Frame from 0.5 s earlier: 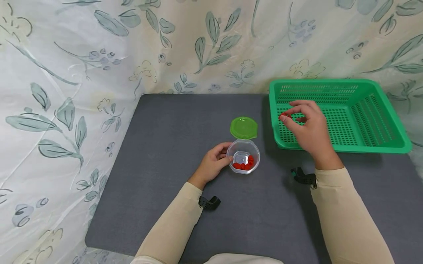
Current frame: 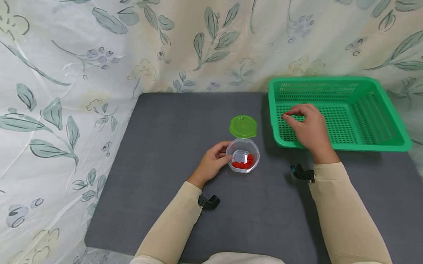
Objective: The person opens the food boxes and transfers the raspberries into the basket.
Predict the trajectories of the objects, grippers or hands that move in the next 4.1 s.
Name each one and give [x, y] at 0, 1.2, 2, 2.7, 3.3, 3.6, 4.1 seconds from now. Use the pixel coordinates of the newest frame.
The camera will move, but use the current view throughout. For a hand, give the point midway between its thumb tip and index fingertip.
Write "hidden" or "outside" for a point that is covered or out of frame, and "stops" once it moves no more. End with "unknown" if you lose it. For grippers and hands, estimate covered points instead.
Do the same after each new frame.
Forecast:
red raspberry: [284, 117] [284, 138] stops
right hand: [287, 115] [290, 114] [262, 138] [249, 148] [244, 153] [244, 161] [244, 164]

